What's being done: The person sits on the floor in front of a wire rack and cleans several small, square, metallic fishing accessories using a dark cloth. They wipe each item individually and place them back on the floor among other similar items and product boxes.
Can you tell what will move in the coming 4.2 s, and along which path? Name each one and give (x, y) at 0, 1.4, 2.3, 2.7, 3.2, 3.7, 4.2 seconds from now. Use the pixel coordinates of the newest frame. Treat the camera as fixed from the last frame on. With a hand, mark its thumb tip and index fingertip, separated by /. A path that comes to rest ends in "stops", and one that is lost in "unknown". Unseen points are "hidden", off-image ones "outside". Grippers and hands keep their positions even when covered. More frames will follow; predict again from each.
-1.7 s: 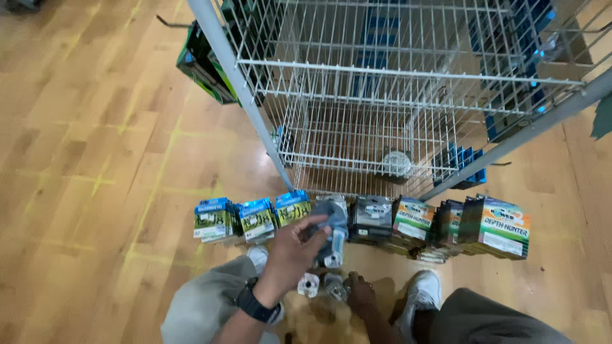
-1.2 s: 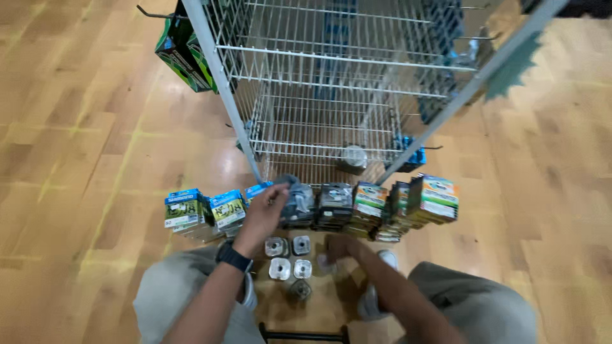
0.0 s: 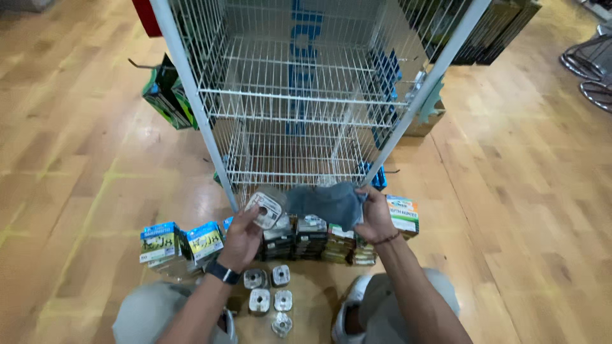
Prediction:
dark blue-grey cloth: (327, 204) (281, 206) (284, 209) (296, 233) (290, 209) (291, 203) (301, 224)
stack of clear square fishing line spools: (267, 207) (271, 201) (267, 206) (271, 207) (279, 218) (281, 218) (278, 207)
left hand: (259, 208)/(265, 196) (258, 196)/(279, 206) (249, 199)/(271, 195) (257, 203)/(265, 193) (289, 219)/(282, 196) (289, 224)/(284, 199) (290, 213)/(274, 195)
right hand: (355, 191)/(349, 193) (275, 226)/(269, 214) (273, 225)/(278, 207) (309, 212)/(305, 205) (287, 221)/(289, 197) (292, 208)/(288, 192) (303, 204)/(298, 215)

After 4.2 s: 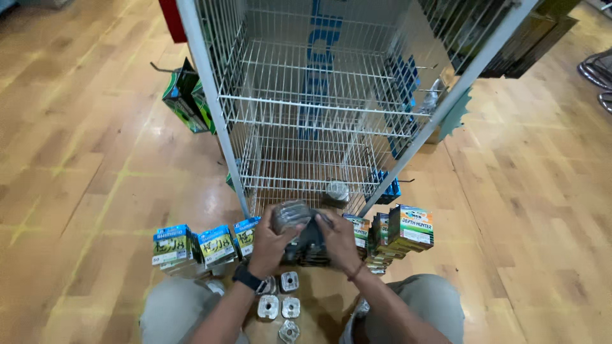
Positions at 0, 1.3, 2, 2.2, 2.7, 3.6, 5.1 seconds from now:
dark blue-grey cloth: (314, 233) (294, 218) (289, 216) (291, 236) (316, 205) (296, 218) (304, 232)
stack of clear square fishing line spools: (291, 216) (283, 221) (278, 218) (273, 209) (289, 226) (284, 221) (284, 224)
left hand: (303, 222)/(287, 203) (281, 208)/(297, 212) (275, 207)/(293, 215) (269, 202)/(282, 206) (289, 215)/(292, 217) (280, 211)/(289, 213) (284, 218)/(285, 214)
right hand: (316, 213)/(311, 224) (286, 233)/(292, 203) (283, 234)/(280, 214) (293, 244)/(281, 232) (309, 222)/(310, 200) (283, 235)/(289, 211) (295, 233)/(300, 232)

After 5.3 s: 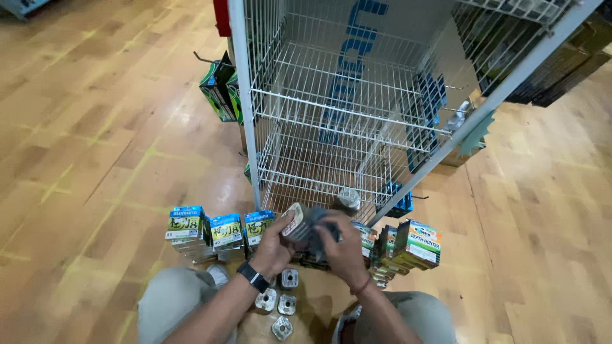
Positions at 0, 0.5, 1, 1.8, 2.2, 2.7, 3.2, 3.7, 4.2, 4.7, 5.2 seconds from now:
dark blue-grey cloth: (321, 229) (336, 235) (332, 243) (314, 229) (306, 224) (319, 226) (343, 234) (314, 214) (318, 224) (322, 249) (341, 218)
stack of clear square fishing line spools: (297, 223) (303, 230) (318, 241) (306, 225) (299, 218) (307, 222) (310, 219) (304, 216) (307, 222) (281, 206) (303, 224)
left hand: (294, 214)/(295, 210) (295, 216)/(306, 216) (321, 225)/(322, 227) (302, 212)/(308, 210) (295, 209)/(303, 209) (303, 209)/(312, 209) (306, 209)/(310, 202) (300, 204)/(312, 208) (305, 211)/(317, 217) (270, 195)/(296, 195) (288, 204)/(316, 205)
right hand: (317, 223)/(319, 218) (340, 211)/(338, 198) (326, 235)/(321, 214) (293, 241)/(312, 205) (298, 236)/(308, 209) (304, 235)/(316, 205) (343, 212)/(345, 199) (304, 232)/(315, 211) (299, 240)/(313, 200) (320, 233)/(317, 221) (338, 213)/(338, 199)

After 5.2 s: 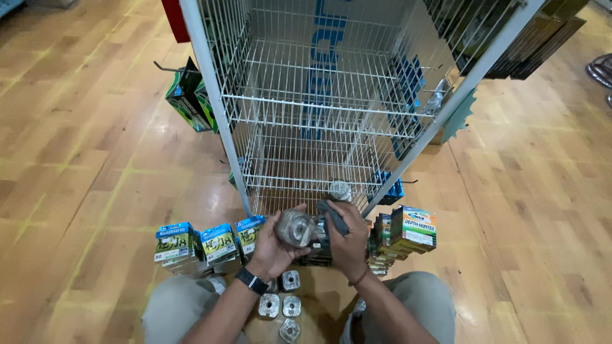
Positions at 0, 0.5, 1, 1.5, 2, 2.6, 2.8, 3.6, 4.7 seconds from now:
dark blue-grey cloth: (332, 218) (293, 238) (295, 225) (296, 232) (317, 242) (296, 243) (300, 245) (324, 229) (290, 248)
left hand: (276, 210)/(305, 207) (276, 209)/(293, 207) (286, 212)/(300, 215) (268, 209)/(283, 215) (270, 211)/(291, 206) (282, 212)/(293, 228) (286, 211)/(298, 230) (269, 204)/(294, 203) (265, 208)/(288, 218)
right hand: (328, 213)/(326, 199) (288, 241)/(281, 236) (295, 241)/(292, 216) (287, 243)/(294, 223) (317, 224)/(314, 221) (296, 247)/(289, 237) (299, 243)/(299, 235) (326, 216)/(323, 206) (291, 248)/(285, 242)

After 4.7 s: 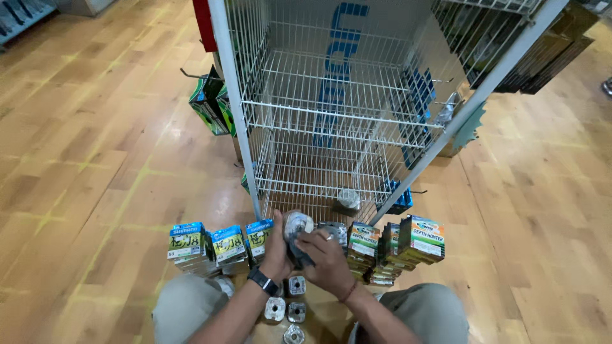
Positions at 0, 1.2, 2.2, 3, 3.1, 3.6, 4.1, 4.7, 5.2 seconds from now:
dark blue-grey cloth: (299, 251) (323, 242) (325, 258) (321, 243) (312, 251) (324, 241) (316, 245) (325, 236) (340, 236)
stack of clear square fishing line spools: (297, 227) (308, 229) (292, 218) (303, 226) (303, 225) (305, 229) (307, 228) (310, 234) (302, 224)
left hand: (276, 212)/(297, 223) (309, 228)/(300, 213) (289, 216)/(289, 208) (307, 231)/(305, 216) (307, 228)/(304, 217) (306, 235)/(306, 219) (306, 229)/(308, 220) (309, 230)/(312, 225) (313, 233)/(301, 214)
right hand: (300, 252)/(295, 245) (313, 239)/(320, 228) (317, 245)/(314, 236) (313, 240)/(317, 228) (306, 244)/(308, 234) (317, 238)/(316, 226) (320, 240)/(309, 227) (325, 231)/(316, 218) (348, 222)/(338, 207)

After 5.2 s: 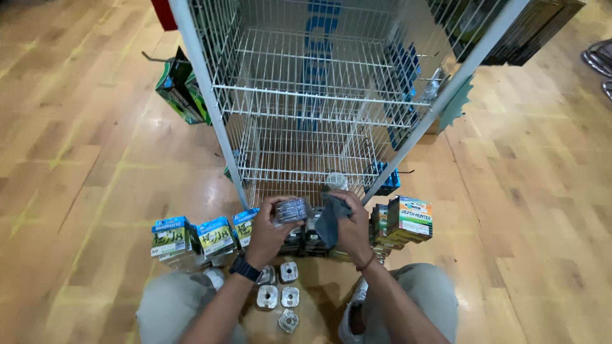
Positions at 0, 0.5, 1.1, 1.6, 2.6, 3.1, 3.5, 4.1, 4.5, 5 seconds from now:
dark blue-grey cloth: (329, 220) (314, 216) (301, 219) (306, 220) (324, 229) (306, 223) (299, 225) (328, 229) (305, 219) (314, 223)
stack of clear square fishing line spools: (290, 210) (297, 220) (299, 212) (299, 215) (299, 214) (299, 220) (302, 217) (296, 216) (295, 218) (298, 214)
left hand: (301, 219)/(288, 200) (300, 221)/(302, 202) (296, 217)/(302, 204) (302, 218)/(303, 205) (305, 221)/(297, 201) (301, 224)/(304, 208) (303, 219)/(303, 205) (302, 221)/(296, 202) (299, 222)/(299, 208) (299, 221)/(290, 205)
right hand: (336, 206)/(326, 191) (309, 214)/(306, 208) (291, 224)/(288, 223) (301, 224)/(295, 222) (327, 207)/(323, 206) (298, 226)/(294, 223) (296, 231)/(288, 229) (326, 207)/(320, 208) (303, 224)/(301, 221) (317, 211)/(314, 208)

